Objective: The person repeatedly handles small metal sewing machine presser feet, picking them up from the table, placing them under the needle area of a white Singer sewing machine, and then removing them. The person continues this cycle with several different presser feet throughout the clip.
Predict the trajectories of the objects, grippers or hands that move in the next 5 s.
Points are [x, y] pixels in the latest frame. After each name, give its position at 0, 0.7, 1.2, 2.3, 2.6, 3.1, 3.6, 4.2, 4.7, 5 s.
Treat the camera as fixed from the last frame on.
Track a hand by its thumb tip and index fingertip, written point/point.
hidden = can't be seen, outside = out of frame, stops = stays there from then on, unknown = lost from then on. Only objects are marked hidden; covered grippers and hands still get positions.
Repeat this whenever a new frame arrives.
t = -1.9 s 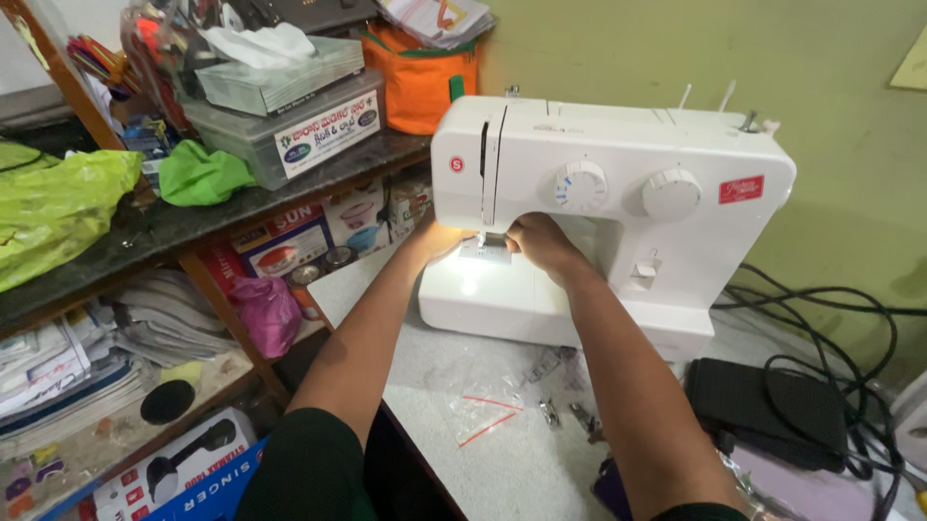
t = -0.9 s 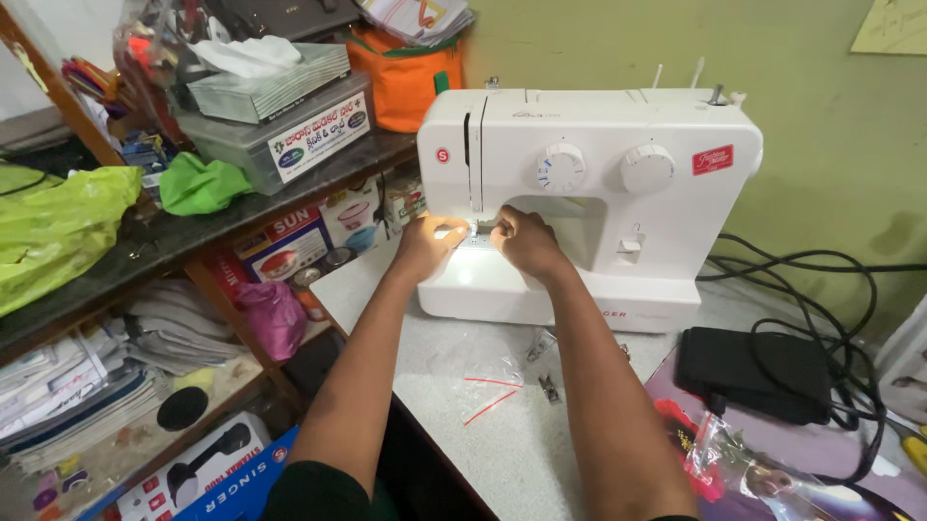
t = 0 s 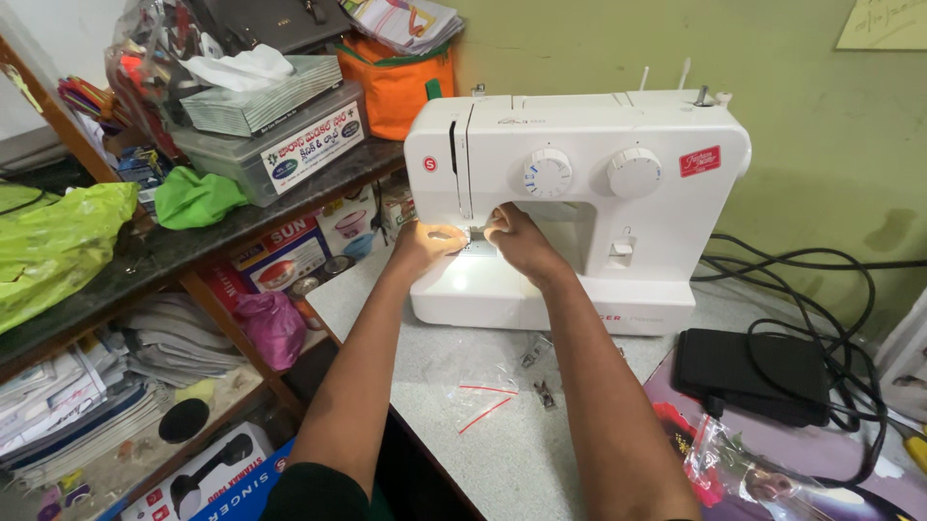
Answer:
small silver presser foot: [472, 236] [504, 252] hidden hidden hidden hidden hidden hidden hidden hidden
dark metal presser foot attachment: [587, 399] [587, 399] [587, 399] [562, 421] [548, 370] [528, 295] [511, 231] [506, 220] stops
left hand: [464, 244]/[458, 240] [482, 345]/[483, 329] [574, 408]/[577, 383] [532, 375]/[542, 363] [478, 353]/[486, 343] [437, 334]/[445, 326] [456, 250]/[449, 243] [446, 232]/[449, 222] [452, 229]/[448, 227] [452, 227]/[448, 225]
right hand: [491, 236]/[489, 220] [515, 271]/[498, 249] [625, 376]/[610, 380] [572, 431]/[563, 425] [475, 471]/[478, 456] [455, 368]/[460, 365] [502, 227]/[516, 232] [500, 233]/[497, 228] stops

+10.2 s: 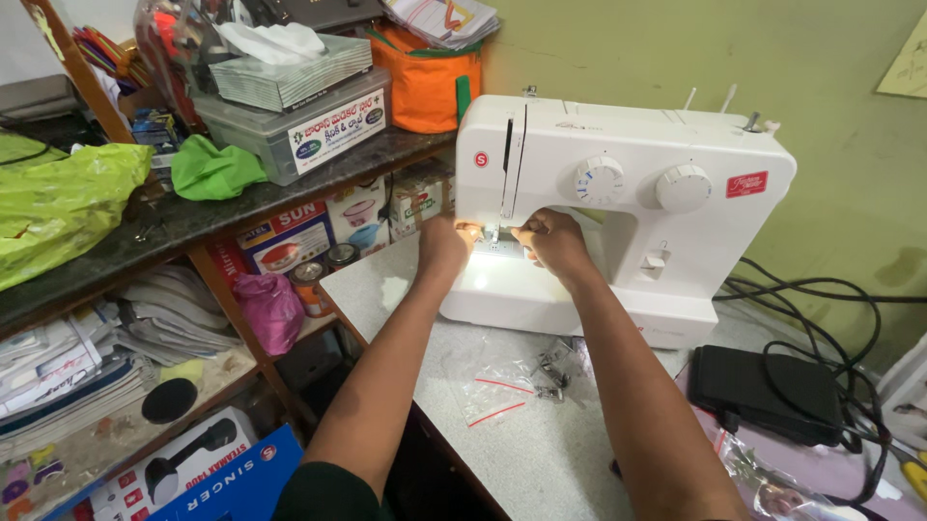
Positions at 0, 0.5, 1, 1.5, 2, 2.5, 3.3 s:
left hand: [473, 227]/[472, 222] [475, 231]/[467, 222] [459, 244]/[448, 237] [451, 247]/[448, 240] [478, 227]/[471, 219] [479, 223]/[468, 223] [482, 235]/[475, 221]

